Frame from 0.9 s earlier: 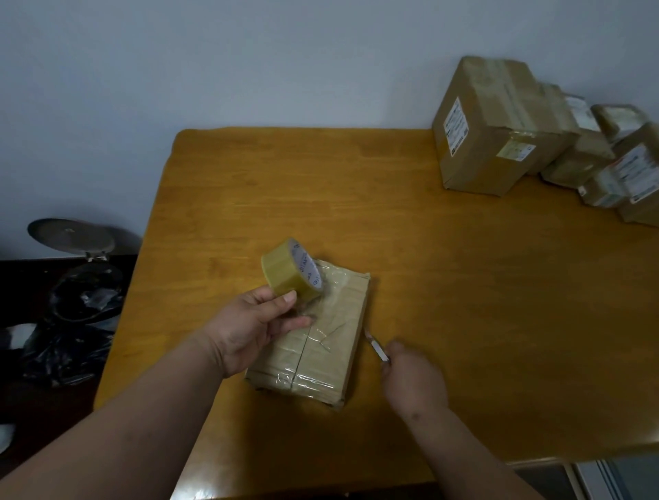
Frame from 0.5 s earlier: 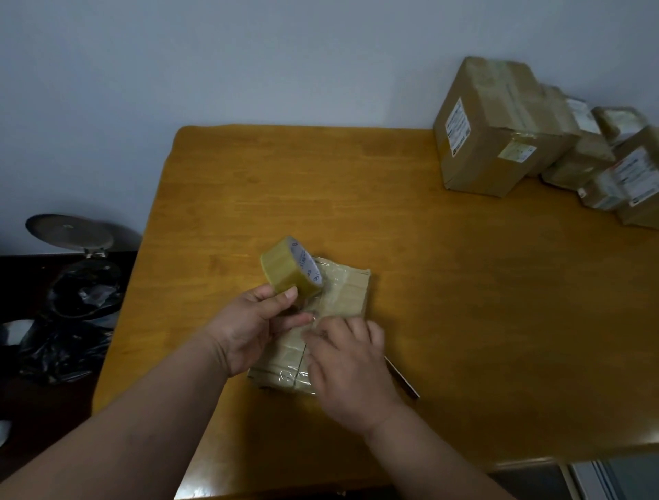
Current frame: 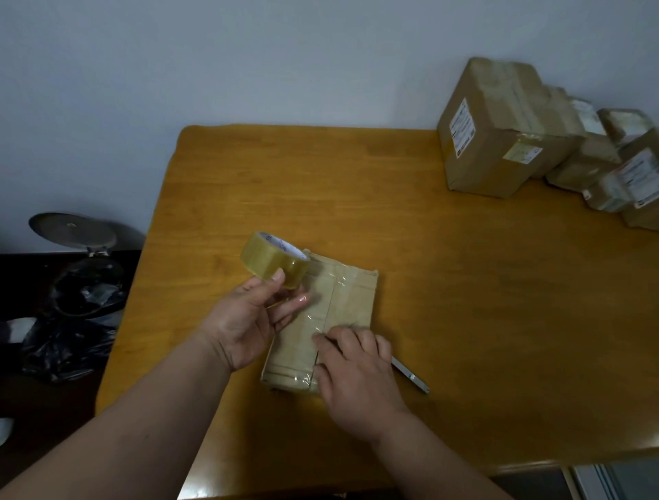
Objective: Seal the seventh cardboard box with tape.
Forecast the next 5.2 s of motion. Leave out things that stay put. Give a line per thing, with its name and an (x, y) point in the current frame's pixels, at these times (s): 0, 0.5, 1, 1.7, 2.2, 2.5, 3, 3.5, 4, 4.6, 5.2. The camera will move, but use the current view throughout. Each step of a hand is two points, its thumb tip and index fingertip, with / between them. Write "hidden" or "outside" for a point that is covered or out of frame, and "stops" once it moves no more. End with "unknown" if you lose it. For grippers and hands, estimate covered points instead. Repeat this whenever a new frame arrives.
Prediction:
roll of yellowish packing tape: (275, 259) (247, 260) (227, 284) (245, 336) (231, 330) (228, 329) (228, 329) (228, 329) (228, 329) (228, 329) hidden
small flat taped cardboard box: (322, 322) (317, 319) (317, 319) (317, 319) (317, 319) (314, 316) (313, 312) (312, 305) (311, 295) (442, 257) (543, 248)
left hand: (285, 272)/(280, 279) (268, 277)/(262, 284) (248, 313)/(244, 306) (215, 364)/(216, 324) (222, 359)/(202, 321) (196, 319)/(179, 297) (261, 357)/(286, 319) (325, 357)/(299, 304) (282, 313)/(256, 302) (413, 238)/(380, 202) (551, 251)/(519, 235)
right hand: (313, 367)/(315, 338) (309, 360)/(318, 308) (301, 351)/(313, 301) (300, 352)/(312, 303) (300, 351)/(313, 303) (283, 366)/(298, 313) (340, 308)/(342, 297) (320, 318)/(322, 286) (352, 290)/(356, 281) (465, 276)/(472, 291) (556, 266)/(598, 270)

